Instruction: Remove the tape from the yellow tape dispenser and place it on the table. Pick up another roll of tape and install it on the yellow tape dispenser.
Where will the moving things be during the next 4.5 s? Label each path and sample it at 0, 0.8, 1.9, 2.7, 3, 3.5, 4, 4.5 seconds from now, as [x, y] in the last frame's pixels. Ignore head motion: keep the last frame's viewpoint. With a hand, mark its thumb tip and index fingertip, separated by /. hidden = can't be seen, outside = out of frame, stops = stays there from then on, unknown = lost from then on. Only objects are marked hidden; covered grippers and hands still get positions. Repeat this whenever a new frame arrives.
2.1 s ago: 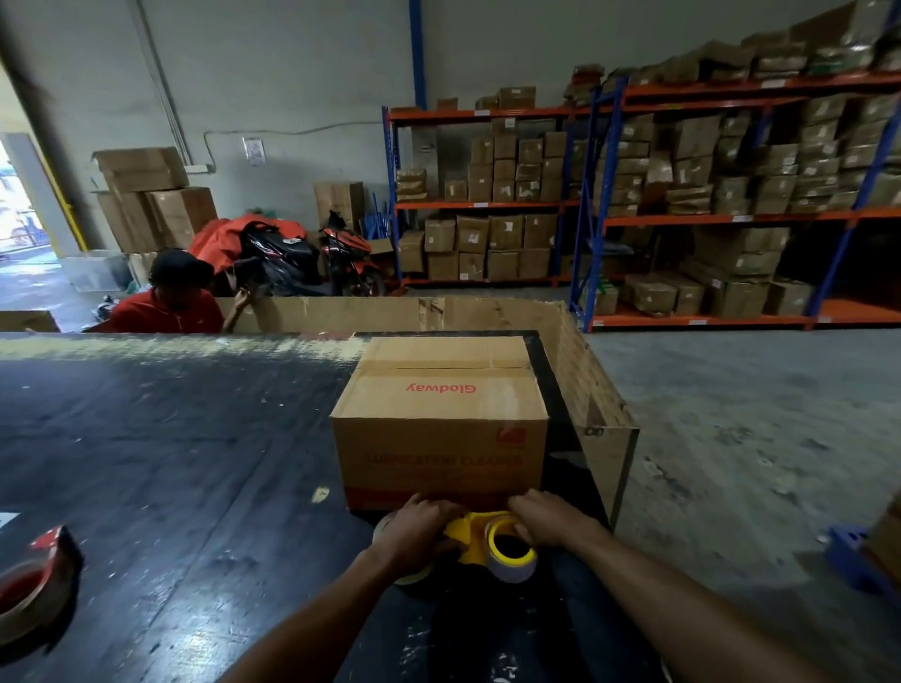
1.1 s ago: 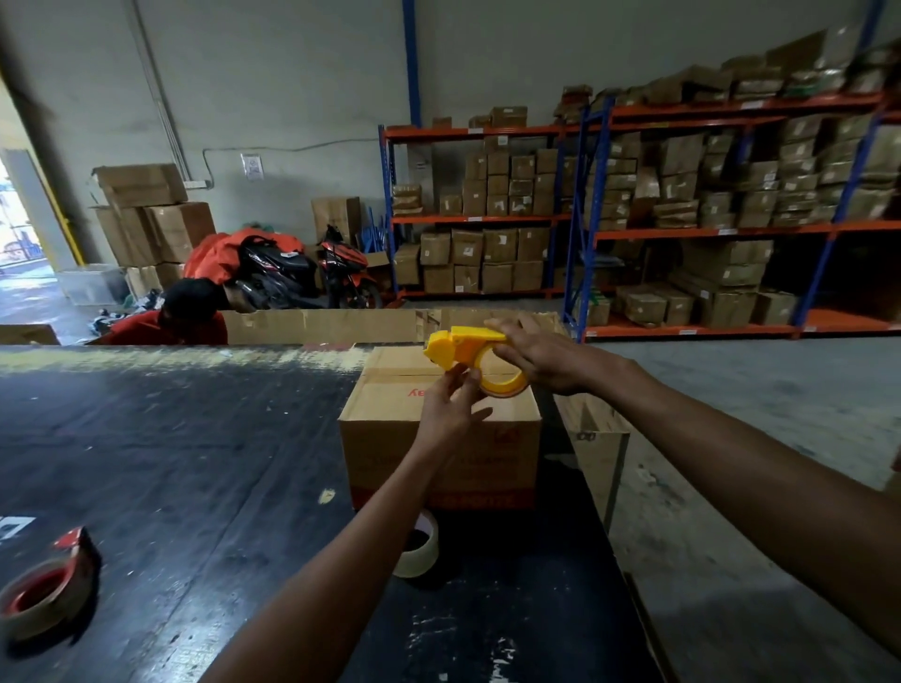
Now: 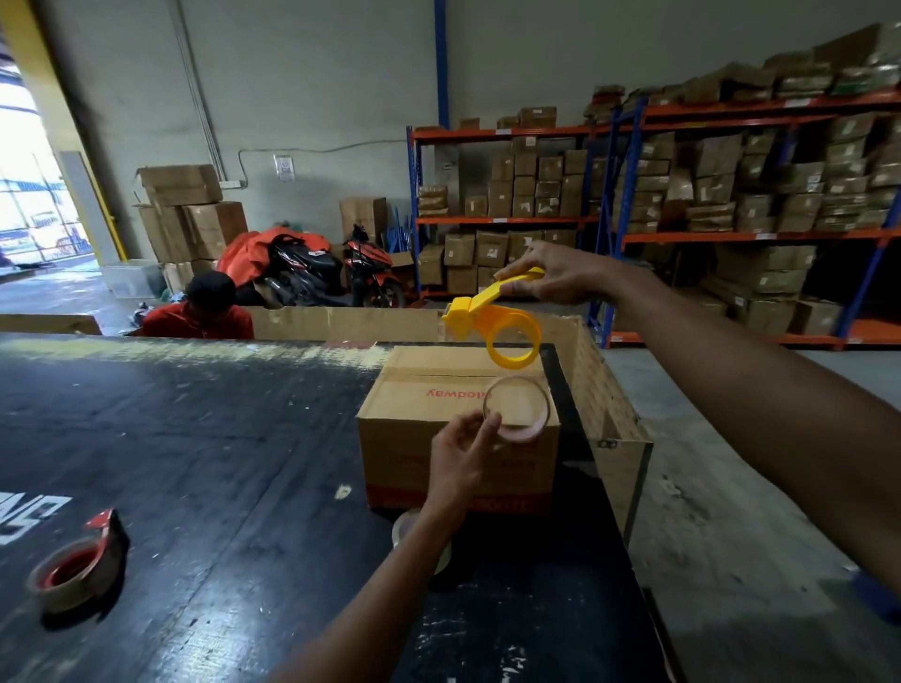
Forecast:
yellow tape dispenser: [494, 321] [481, 349] [466, 371] [450, 349] [458, 347] [473, 337] [471, 345] [467, 355]
nearly empty whitish tape roll: [515, 410] [520, 544] stops
full clear tape roll: [418, 542] [418, 542] [440, 478] [455, 379] [469, 378] [493, 363] [499, 376] [489, 400]
left hand: [497, 421]/[498, 416] [501, 518]/[487, 541] [469, 522]/[423, 457] [498, 401]/[421, 360] [519, 398]/[433, 355] [446, 384]/[446, 355] [448, 390]/[447, 371] [428, 371]/[420, 377]
right hand: [502, 287]/[495, 277] [488, 315]/[481, 307] [472, 336]/[469, 327] [475, 328]/[465, 319] [478, 365]/[474, 333] [486, 346]/[472, 332] [487, 354]/[470, 342] [476, 373]/[476, 367]

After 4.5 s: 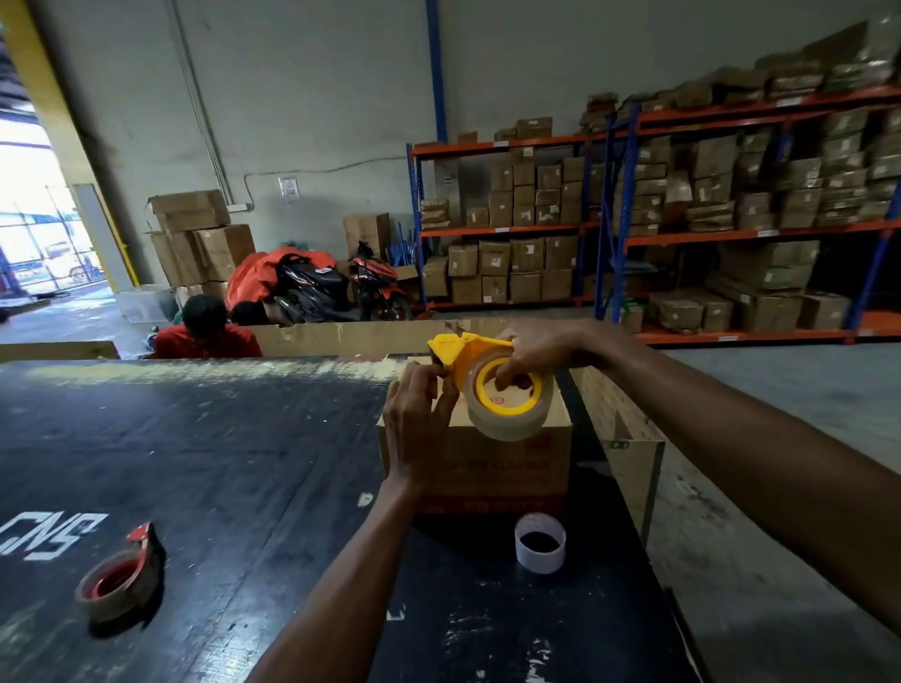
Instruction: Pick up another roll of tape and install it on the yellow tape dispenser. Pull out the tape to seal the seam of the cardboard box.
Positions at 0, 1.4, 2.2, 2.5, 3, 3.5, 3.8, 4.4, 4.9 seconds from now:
yellow tape dispenser: [481, 360] [542, 354] [534, 346] [536, 346] [530, 346] [515, 383] [511, 377] [513, 388] [514, 388]
full clear tape roll: [508, 397] [567, 385] [547, 374] [549, 374] [540, 375] [530, 414] [527, 405] [530, 398] [532, 397]
left hand: [447, 377]/[439, 383] [495, 349]/[499, 353] [507, 330]/[512, 332] [513, 328]/[516, 330] [522, 328]/[523, 331] [522, 366]/[522, 369] [523, 369]/[525, 369] [516, 369]/[511, 361] [510, 386]/[521, 377]
right hand: [491, 377]/[490, 372] [548, 362]/[532, 317] [535, 356]/[533, 311] [534, 356]/[534, 313] [530, 353]/[534, 317] [504, 372]/[532, 379] [508, 374]/[526, 373] [509, 373]/[526, 369] [509, 370]/[530, 365]

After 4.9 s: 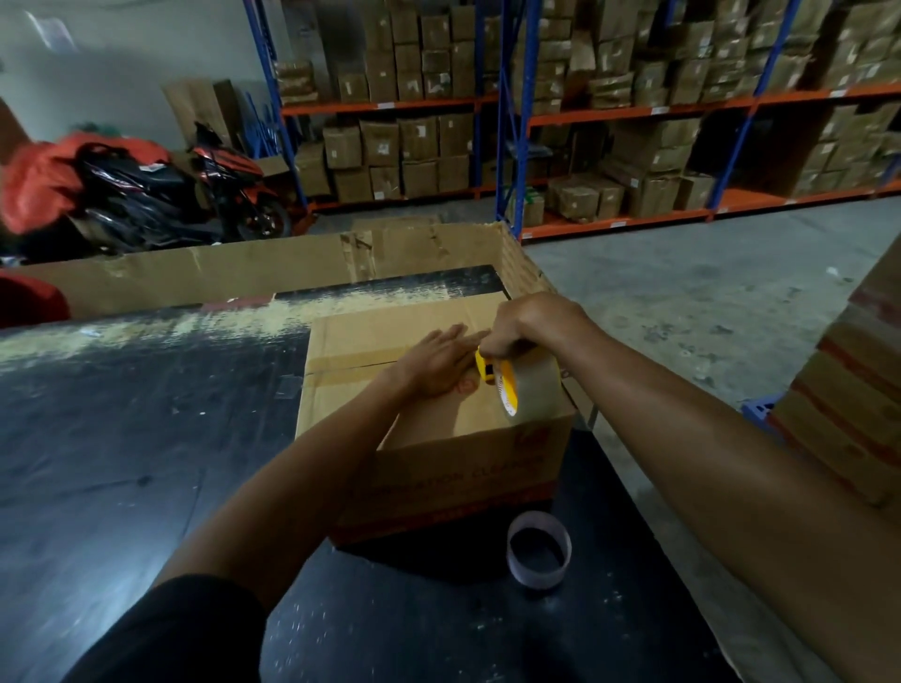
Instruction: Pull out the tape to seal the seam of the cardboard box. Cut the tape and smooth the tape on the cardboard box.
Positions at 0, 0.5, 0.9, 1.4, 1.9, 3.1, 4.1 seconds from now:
yellow tape dispenser: [494, 372] [502, 389] [513, 404] [519, 419] [537, 441] [408, 560] [373, 573]
full clear tape roll: [525, 386] [538, 404] [551, 422] [560, 435] [577, 469] [436, 581] [405, 587]
left hand: [475, 354]/[483, 336] [486, 363]/[487, 334] [497, 374]/[497, 336] [503, 386]/[504, 348] [514, 395]/[513, 352] [380, 380]/[381, 359] [385, 388]/[380, 357]
right hand: [487, 350]/[508, 331] [486, 366]/[516, 336] [508, 378]/[532, 339] [512, 385]/[538, 347] [519, 418]/[556, 379] [417, 559]/[412, 531] [407, 553]/[399, 531]

